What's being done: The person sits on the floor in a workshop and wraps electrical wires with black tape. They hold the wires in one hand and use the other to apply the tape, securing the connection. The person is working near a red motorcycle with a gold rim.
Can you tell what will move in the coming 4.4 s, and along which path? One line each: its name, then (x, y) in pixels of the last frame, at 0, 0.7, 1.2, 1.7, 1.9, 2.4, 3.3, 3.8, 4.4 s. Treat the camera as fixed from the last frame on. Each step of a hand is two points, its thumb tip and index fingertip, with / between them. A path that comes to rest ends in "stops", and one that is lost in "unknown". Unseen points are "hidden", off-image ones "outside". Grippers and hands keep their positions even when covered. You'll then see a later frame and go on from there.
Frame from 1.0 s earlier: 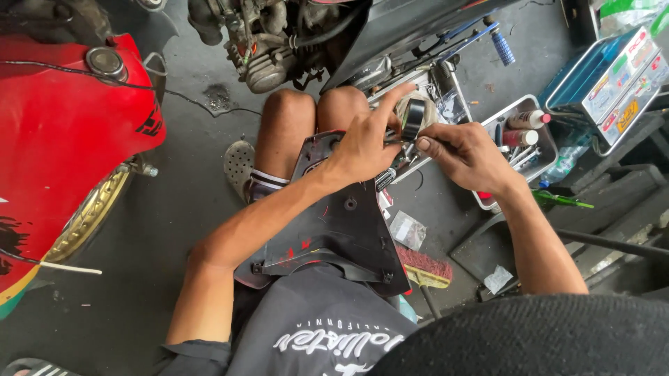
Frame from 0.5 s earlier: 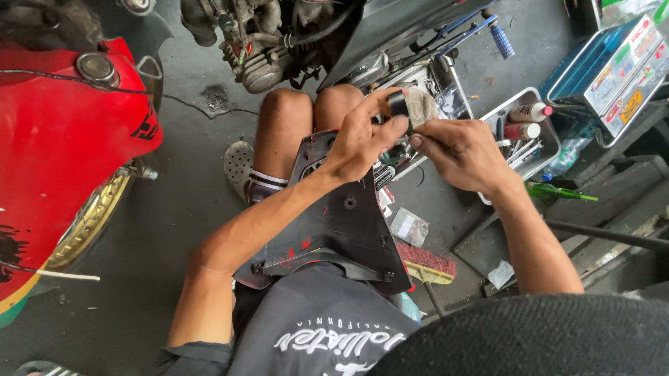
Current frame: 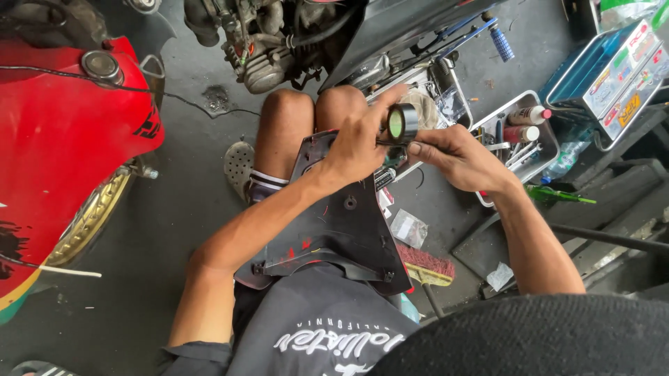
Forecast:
roll of black electrical tape: (401, 122) (404, 134) (398, 115) (390, 166) (400, 145) (398, 115) (394, 122) (391, 151) (378, 115)
black taped wire bundle: (402, 144) (394, 143) (410, 139) (400, 153) (405, 146) (412, 137) (405, 137) (386, 137) (384, 135)
left hand: (391, 133)/(404, 88) (394, 152)/(404, 109) (410, 125)/(394, 112) (391, 175)/(395, 153) (399, 169)/(404, 160) (414, 134)/(404, 100) (400, 152)/(404, 101) (388, 189)/(395, 172) (386, 118)/(382, 115)
right hand: (406, 142)/(413, 167) (412, 136)/(416, 160) (405, 143)/(409, 137) (407, 152)/(404, 165) (402, 148)/(401, 163) (405, 143)/(410, 148) (406, 140)/(403, 155) (399, 132)/(398, 148) (385, 137)/(384, 141)

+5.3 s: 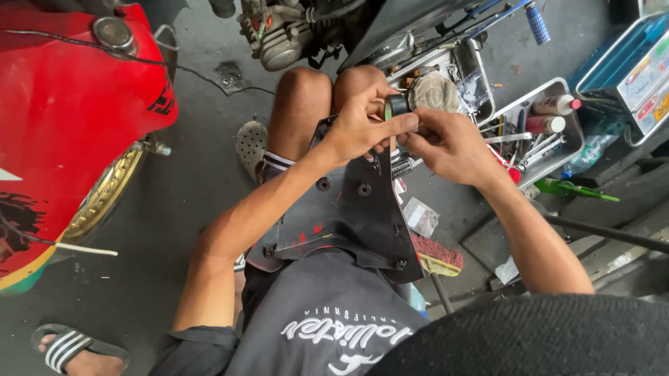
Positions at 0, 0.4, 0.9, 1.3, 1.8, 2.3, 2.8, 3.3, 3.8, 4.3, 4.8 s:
roll of black electrical tape: (395, 108) (394, 143) (388, 100) (394, 149) (392, 153) (388, 147) hidden hidden hidden hidden hidden
black taped wire bundle: (412, 126) (401, 126) (398, 124) (388, 127) (395, 126) (401, 133) (391, 127) (389, 109) (384, 120) (342, 122) (362, 113)
left hand: (412, 122)/(400, 96) (400, 157)/(397, 118) (395, 110)/(393, 94) (396, 174)/(398, 168) (401, 174)/(398, 100) (373, 162)/(389, 122) (399, 135)/(398, 131) (385, 126)/(386, 121) (388, 138)/(383, 125) (355, 152)/(351, 133) (292, 192)/(324, 172)
right hand: (400, 137)/(409, 141) (406, 126)/(408, 145) (398, 128)/(401, 131) (399, 126)/(400, 140) (404, 127)/(405, 139) (409, 139)/(414, 151) (398, 137)/(414, 131) (390, 137)/(389, 120) (384, 255)/(352, 231) (408, 148)/(414, 129) (399, 212)/(394, 213)

